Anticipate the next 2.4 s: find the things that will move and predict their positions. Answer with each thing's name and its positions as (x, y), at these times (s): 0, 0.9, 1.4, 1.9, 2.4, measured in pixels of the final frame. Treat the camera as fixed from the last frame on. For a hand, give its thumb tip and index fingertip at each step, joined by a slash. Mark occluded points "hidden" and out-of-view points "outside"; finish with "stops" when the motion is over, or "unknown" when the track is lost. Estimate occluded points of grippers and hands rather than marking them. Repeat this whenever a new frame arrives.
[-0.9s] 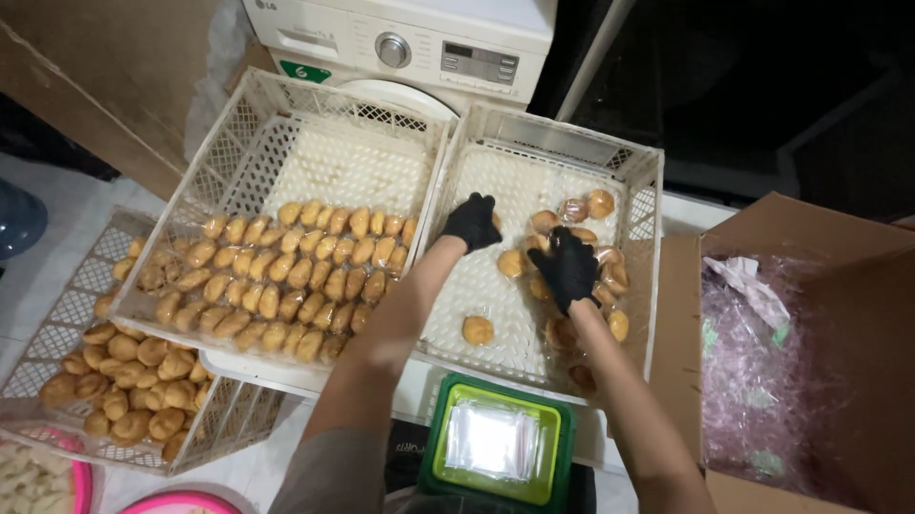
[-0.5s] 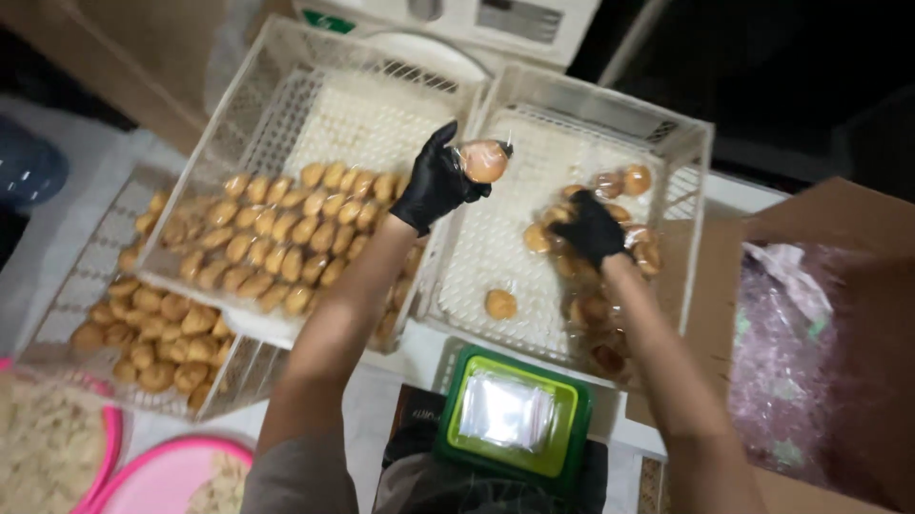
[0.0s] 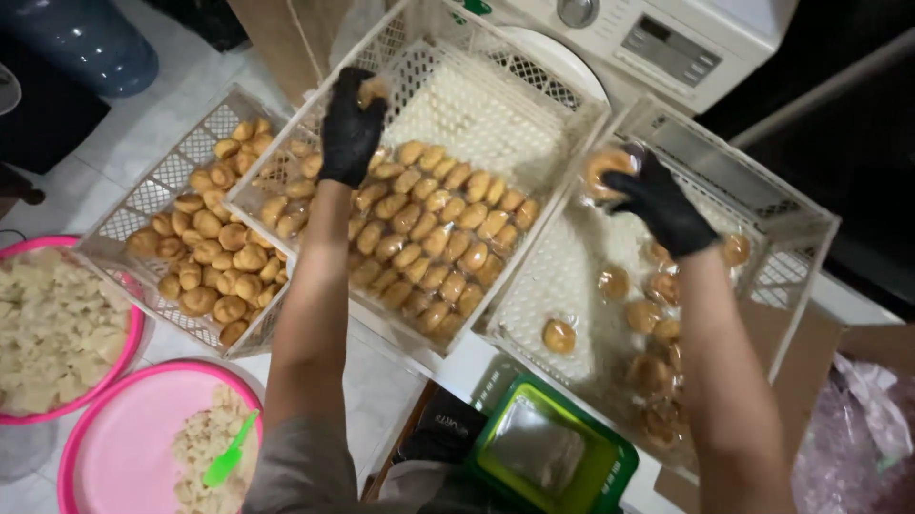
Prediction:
plastic-wrapped round pastry: (608, 171) (395, 117) (393, 119) hidden hidden
left hand: (382, 98)/(375, 75) (379, 112)/(372, 86) (379, 114)/(373, 94) (388, 117)/(386, 97) (400, 103)/(356, 64)
right hand: (606, 182)/(603, 168) (392, 129)/(392, 105) (387, 129)/(400, 112) (394, 126)/(408, 118) (515, 155)/(545, 112)

